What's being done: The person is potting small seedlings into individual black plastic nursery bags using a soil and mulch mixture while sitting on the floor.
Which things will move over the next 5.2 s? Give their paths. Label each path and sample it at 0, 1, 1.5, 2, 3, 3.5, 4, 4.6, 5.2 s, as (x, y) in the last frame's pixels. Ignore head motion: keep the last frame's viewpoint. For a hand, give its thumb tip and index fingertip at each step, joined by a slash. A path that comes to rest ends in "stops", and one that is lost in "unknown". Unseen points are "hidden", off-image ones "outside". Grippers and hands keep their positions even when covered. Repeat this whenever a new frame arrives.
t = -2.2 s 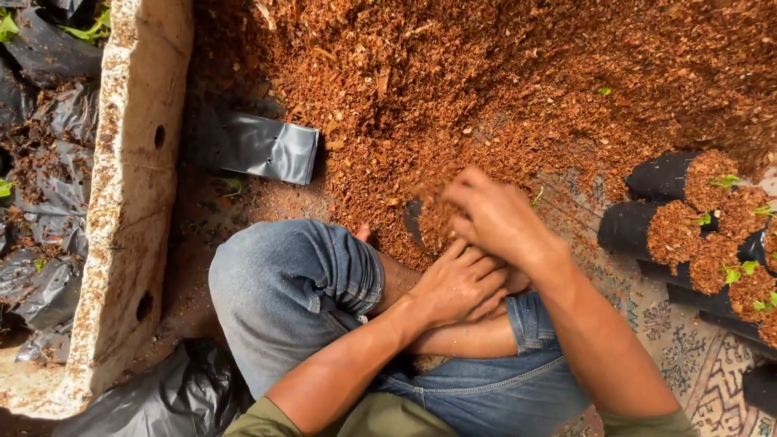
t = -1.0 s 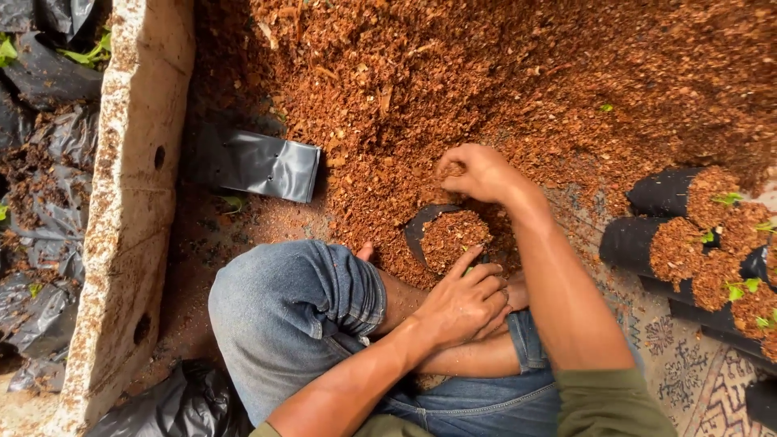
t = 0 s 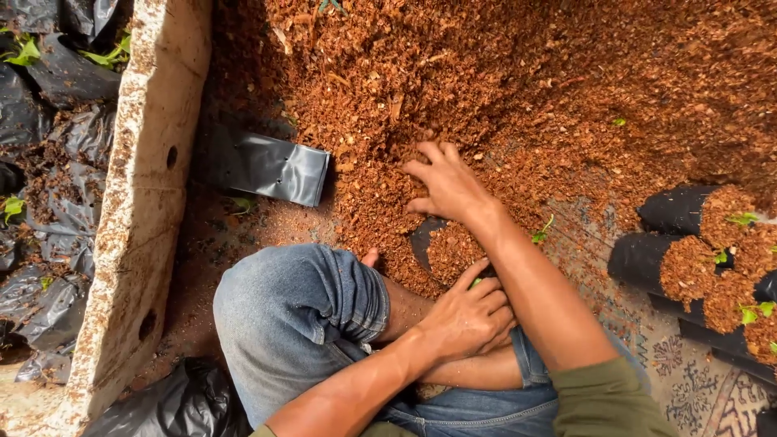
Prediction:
filled black nursery bag with seedling: (447, 249) (478, 272) (477, 257) (470, 268) (431, 271) (572, 282) outside outside outside
left hand: (512, 320)/(502, 314) (475, 235)/(469, 231) (485, 239)/(481, 239) (487, 217)/(485, 214) (449, 232)/(418, 222) (599, 301)/(551, 250) outside/(631, 422) outside/(504, 436) outside
right hand: (414, 202)/(405, 169) (496, 267)/(504, 244) (496, 276)/(498, 217) (480, 269)/(493, 244) (403, 312)/(449, 256) (529, 307)/(617, 279) (739, 389)/outside (770, 415)/outside (749, 406)/outside

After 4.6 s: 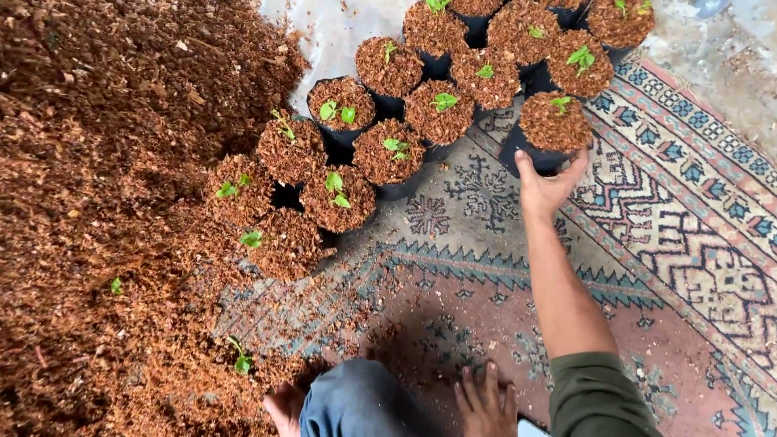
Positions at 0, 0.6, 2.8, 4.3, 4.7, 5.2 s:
left hand: (512, 404)/(510, 381) (504, 418)/(513, 381) outside outside outside outside
right hand: (524, 156)/(580, 139) (518, 156)/(552, 144) (395, 166)/(391, 144) outside outside (178, 429)/(167, 428)

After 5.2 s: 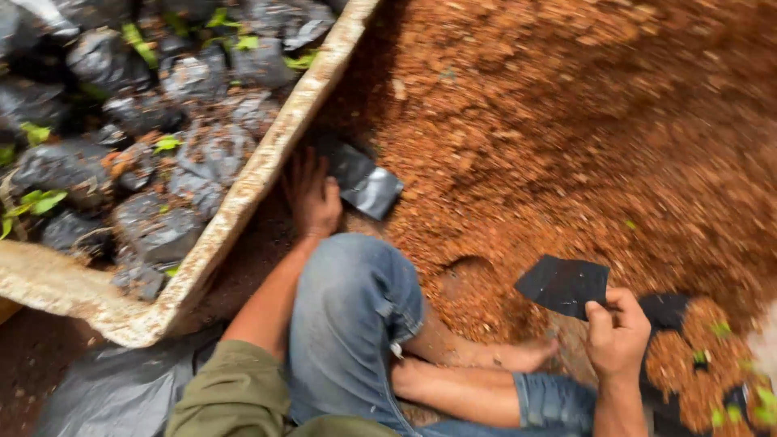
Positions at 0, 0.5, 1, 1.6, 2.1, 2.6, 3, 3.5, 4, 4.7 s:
black plastic nursery bag: (563, 286) (551, 332) (568, 282) (550, 266) (545, 270) (551, 284) (573, 296) (566, 303) (520, 300) (551, 312)
left hand: (334, 182)/(326, 159) (542, 341)/(561, 255) (543, 298)/(525, 295) (514, 262)/(510, 254) (516, 270)/(514, 265) (526, 301)/(531, 295) (546, 316)/(548, 316) (559, 319)/(550, 319) (542, 327)/(538, 326) (538, 311)/(539, 303)
right hand: (595, 310)/(594, 301) (586, 335)/(594, 314) (536, 313)/(554, 292) (575, 287)/(564, 289) (549, 287)/(551, 282) (532, 293)/(519, 288) (539, 291)/(530, 282) (528, 311)/(525, 310) (466, 296)/(467, 290) (519, 312)/(508, 306)

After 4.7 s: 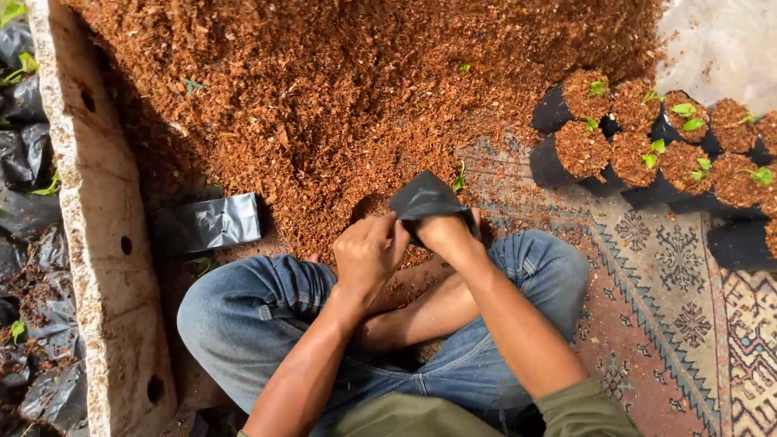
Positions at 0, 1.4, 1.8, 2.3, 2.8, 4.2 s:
black plastic nursery bag: (430, 203) (415, 227) (404, 224) (390, 210) (396, 202) (402, 213)
small green seedling: (459, 181) (459, 181) (459, 181) (459, 181) hidden (396, 199)
left hand: (394, 220)/(393, 211) (392, 232)/(389, 222) (376, 216)/(371, 220) (373, 200)/(376, 204) stops
right hand: (417, 222)/(410, 222) (415, 131)/(427, 103) (406, 170)/(405, 152) (384, 193)/(389, 180) (411, 128)/(453, 144) (415, 199)/(399, 188)

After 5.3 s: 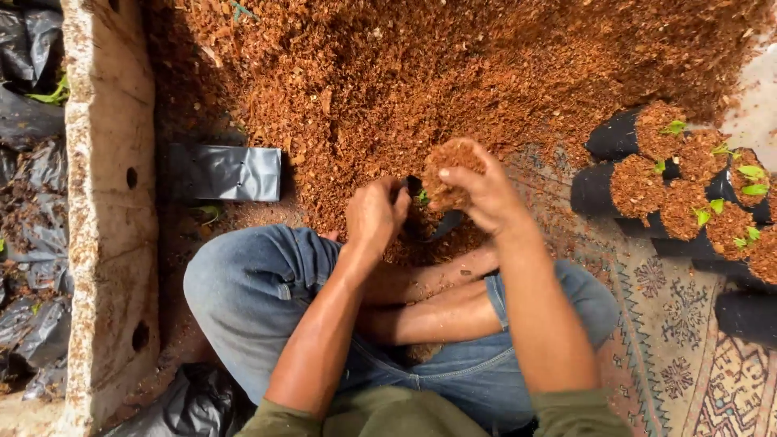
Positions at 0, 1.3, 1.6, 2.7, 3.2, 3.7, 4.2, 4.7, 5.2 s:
black plastic nursery bag: (430, 212) (425, 208) (424, 215) (418, 218) (420, 204) (415, 209) (422, 198) (422, 191) (420, 198)
left hand: (399, 193)/(401, 193) (400, 191)/(399, 185) (397, 188)/(400, 191) (405, 197)/(388, 204) (395, 210)/(389, 213) (398, 225)/(390, 237) (403, 212)/(388, 232) (407, 214)/(401, 226) (398, 215)/(392, 225)
right hand: (436, 170)/(439, 140) (418, 154)/(412, 138) (409, 216)/(413, 184) (422, 255)/(411, 235) (418, 261)/(416, 246) (427, 260)/(409, 246) (424, 244)/(427, 247) (417, 249)/(422, 234) (417, 246)/(418, 234)

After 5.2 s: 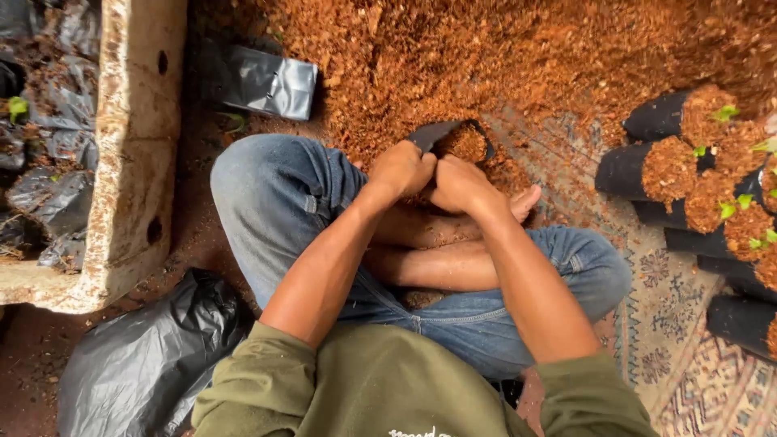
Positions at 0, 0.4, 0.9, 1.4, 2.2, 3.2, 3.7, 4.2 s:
left hand: (430, 158)/(419, 169) (439, 177)/(444, 153) (455, 147)/(423, 140) (428, 161)/(414, 166) (433, 162)/(413, 173) (429, 150)/(404, 161) (417, 158)/(414, 166) (433, 126)/(433, 130)
right hand: (440, 195)/(441, 185) (478, 178)/(472, 167) (451, 190)/(448, 184) (438, 211)/(438, 203) (481, 209)/(446, 179) (467, 189)/(451, 159) (447, 205)/(433, 176) (430, 165)/(430, 170)

